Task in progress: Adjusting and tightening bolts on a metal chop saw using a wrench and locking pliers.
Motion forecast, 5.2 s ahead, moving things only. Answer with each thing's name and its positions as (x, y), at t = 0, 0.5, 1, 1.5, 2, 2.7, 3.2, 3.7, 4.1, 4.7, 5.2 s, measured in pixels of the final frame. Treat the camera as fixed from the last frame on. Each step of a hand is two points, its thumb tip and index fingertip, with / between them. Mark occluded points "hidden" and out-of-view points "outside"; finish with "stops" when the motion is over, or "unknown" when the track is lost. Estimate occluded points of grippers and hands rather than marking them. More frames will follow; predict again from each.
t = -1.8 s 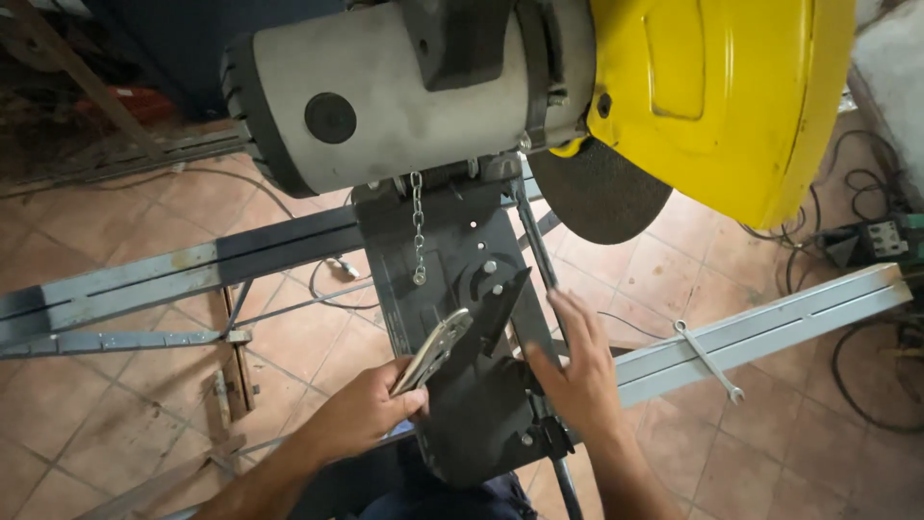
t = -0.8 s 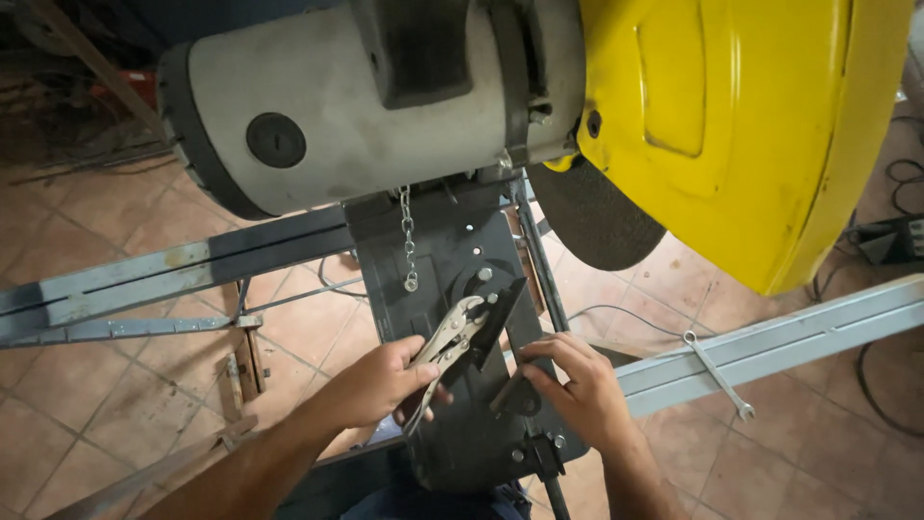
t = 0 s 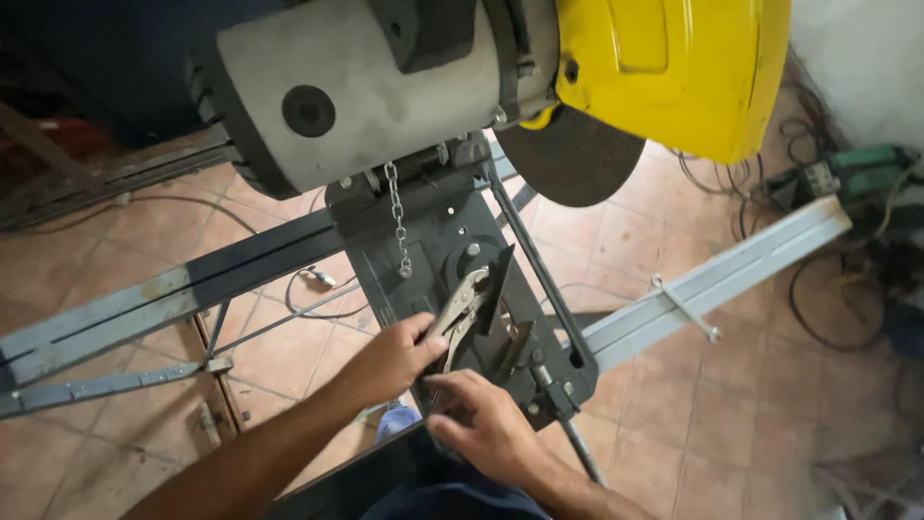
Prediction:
silver locking pliers: (450, 321) (450, 305) (435, 293) (431, 291) (435, 290) (439, 295) (452, 300) (439, 283) (449, 295) (451, 299) (445, 294)
left hand: (446, 339)/(448, 341) (443, 327)/(439, 289) (447, 344)/(413, 272) (419, 333)/(415, 262) (430, 338)/(425, 260) (437, 339)/(427, 267) (456, 356)/(428, 290) (416, 333)/(428, 260) (437, 345)/(435, 269) (434, 321)/(432, 286) (421, 324)/(431, 280)
right hand: (431, 422)/(423, 384) (441, 407)/(438, 372) (419, 405)/(433, 398) (424, 447)/(436, 439) (463, 451)/(473, 446) (495, 430)/(502, 425) (506, 251)/(526, 207) (494, 261)/(496, 223) (497, 261)/(494, 227) (498, 261)/(493, 234) (499, 261)/(498, 252)

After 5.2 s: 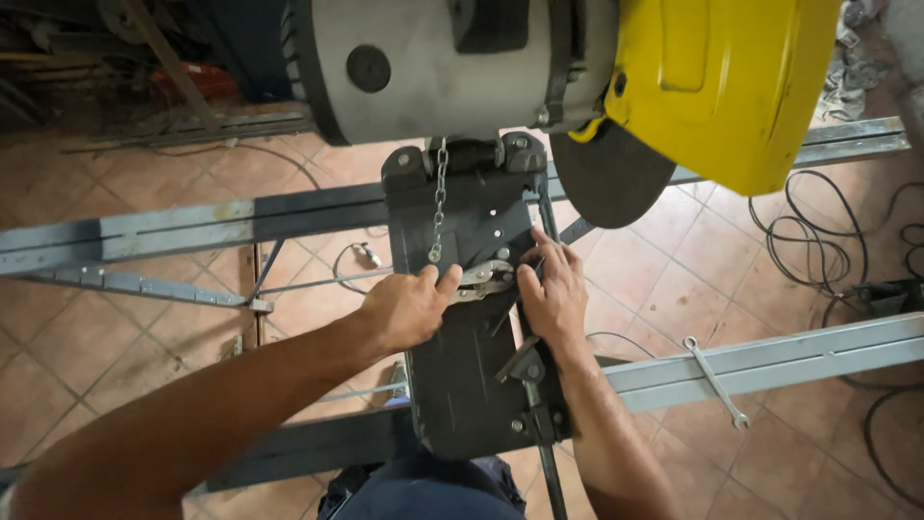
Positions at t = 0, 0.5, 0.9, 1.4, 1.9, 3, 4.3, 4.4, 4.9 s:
silver locking pliers: (463, 287) (458, 277) (439, 281) (457, 275) (450, 283) (458, 288) (450, 281) stops
left hand: (433, 309)/(454, 271) (450, 302)/(449, 264) (410, 272)/(402, 271) (443, 270)/(409, 280) (428, 295)/(403, 289) (432, 339)/(439, 266) (427, 299)/(416, 276) (426, 290)/(417, 279) (422, 297)/(423, 274)
right hand: (521, 269)/(524, 261) (520, 267)/(525, 243) (425, 328)/(421, 320) (398, 295)/(399, 298) (417, 354)/(419, 363) (437, 348)/(436, 342) (489, 275)/(503, 238) (559, 251)/(575, 226) (538, 264)/(530, 249)

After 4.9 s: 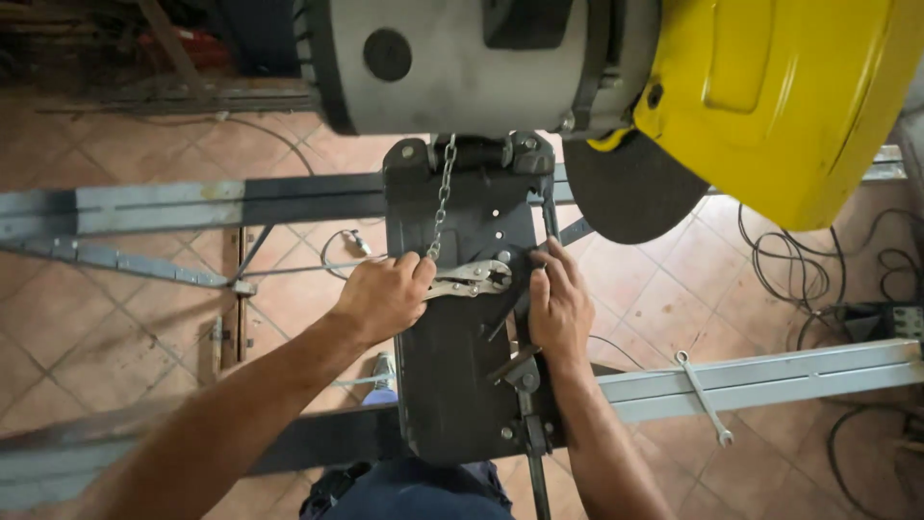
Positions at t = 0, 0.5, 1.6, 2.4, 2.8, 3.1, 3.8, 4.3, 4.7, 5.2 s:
silver locking pliers: (452, 282) (452, 281) (456, 285) (452, 303) (469, 304) (466, 304) (468, 295) (471, 294) (472, 291) (474, 273)
left hand: (418, 298)/(420, 275) (431, 307)/(421, 273) (442, 292)/(440, 287) (441, 304)/(435, 294) (459, 314)/(439, 312) (458, 322)/(464, 280) (443, 398)/(404, 349) (427, 369)/(403, 317) (425, 359)/(408, 314) (407, 324)/(391, 282)
right hand: (539, 271)/(532, 255) (536, 269)/(528, 263) (382, 296)/(386, 297) (413, 395)/(414, 404) (432, 382)/(426, 387) (432, 386)/(429, 389) (415, 364)/(403, 314) (411, 321)/(403, 301) (421, 316)/(416, 300) (421, 322)/(418, 264)

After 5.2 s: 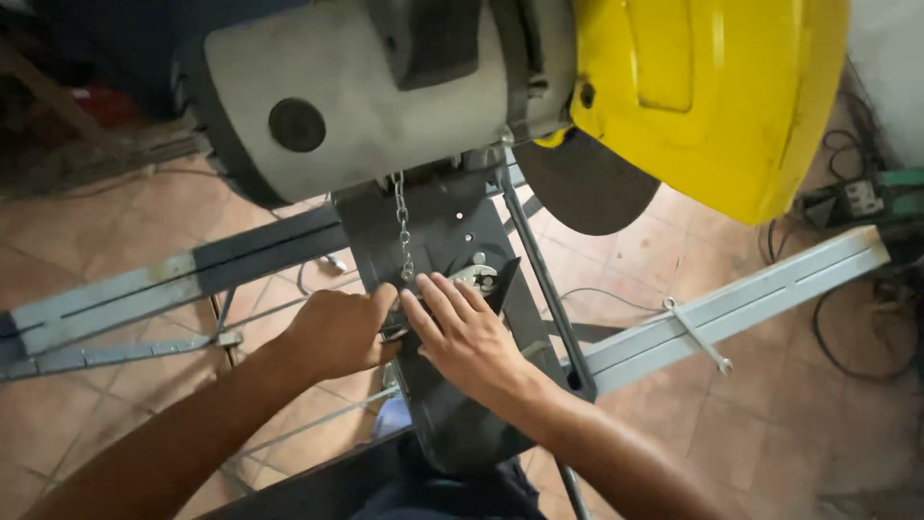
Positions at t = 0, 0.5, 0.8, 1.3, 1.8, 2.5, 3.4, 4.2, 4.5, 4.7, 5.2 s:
silver locking pliers: (459, 285) (446, 344) (447, 356) (378, 321) (393, 353) (452, 324) (462, 321) (460, 321) (454, 316) stops
left hand: (406, 350)/(379, 311) (376, 354)/(385, 373) (391, 394)/(403, 395) (397, 318)/(402, 334) (423, 363)/(429, 397) (426, 338)/(430, 325) (450, 355)/(442, 317) (449, 350)/(429, 347) (434, 331)/(433, 299) (439, 336)/(433, 301) (457, 365)/(421, 305)
right hand: (419, 347)/(402, 295) (488, 380)/(494, 364) (446, 397)/(459, 373) (502, 376)/(497, 367) (473, 414)/(450, 434) (460, 382)/(456, 396) (471, 398)/(480, 358) (473, 418)/(479, 380) (446, 398)/(450, 407) (432, 387)/(442, 399) (430, 393)/(426, 403)

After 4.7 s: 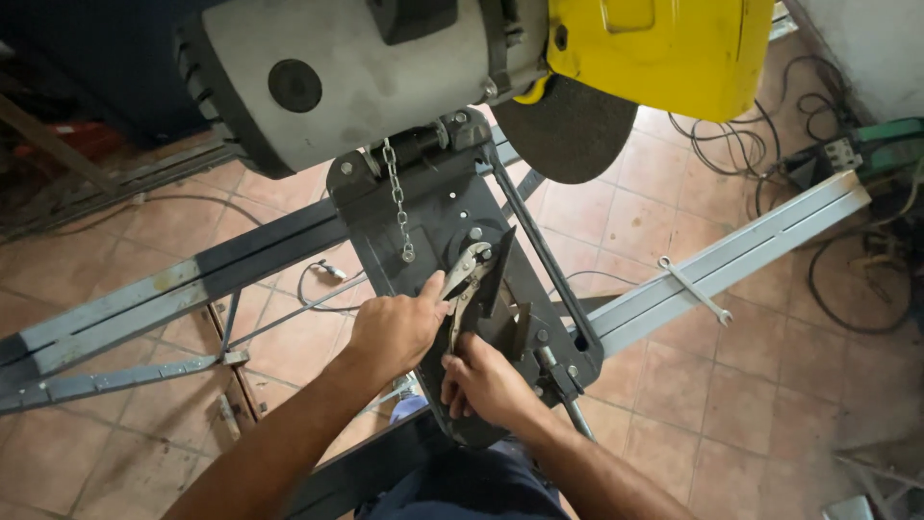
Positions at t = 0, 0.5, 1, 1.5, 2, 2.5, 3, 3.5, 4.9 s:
silver locking pliers: (459, 286) (455, 285) (455, 282) (462, 274) (462, 271) (469, 254) (471, 255) (469, 246) (434, 272)
left hand: (446, 307)/(436, 276) (466, 334)/(424, 283) (455, 358)/(420, 307) (458, 364)/(403, 335) (439, 354)/(398, 332) (440, 325)/(428, 284) (428, 330)/(432, 300) (422, 298)/(409, 276) (388, 288)/(402, 281)
right hand: (444, 356)/(456, 367) (443, 364)/(440, 375) (467, 324)/(442, 301) (419, 326)/(424, 327) (410, 334)/(423, 319) (400, 351)/(382, 273) (414, 370)/(380, 270) (401, 351)/(383, 257) (408, 368)/(410, 371)

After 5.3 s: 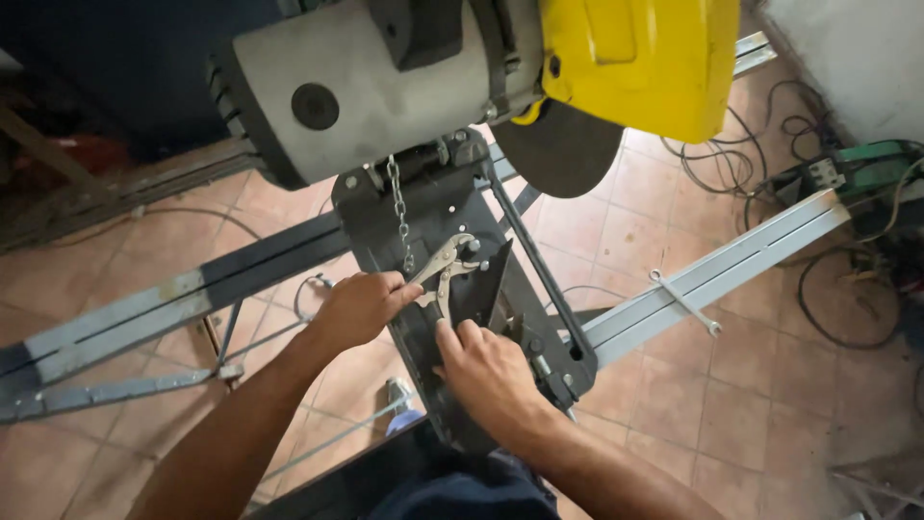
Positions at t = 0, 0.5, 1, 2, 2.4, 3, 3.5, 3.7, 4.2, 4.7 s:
silver locking pliers: (436, 276) (443, 285) (460, 313) (395, 320) (414, 341) (405, 323) (419, 335) (449, 326) (430, 306) (446, 285)
left hand: (415, 295)/(396, 303) (417, 308)/(393, 332) (403, 386)/(401, 385) (391, 301)/(410, 303) (402, 339)/(433, 292) (394, 306)/(421, 298) (407, 320)/(441, 320) (447, 345)/(462, 323) (432, 307)/(451, 310) (443, 293)/(444, 283)
right hand: (440, 372)/(445, 326) (458, 360)/(472, 297) (455, 323)/(468, 369) (432, 391)/(459, 356) (462, 407)/(437, 408) (468, 390)/(481, 372) (459, 412)/(447, 416) (444, 389)/(454, 395) (459, 393)/(466, 374) (480, 343)/(469, 365)

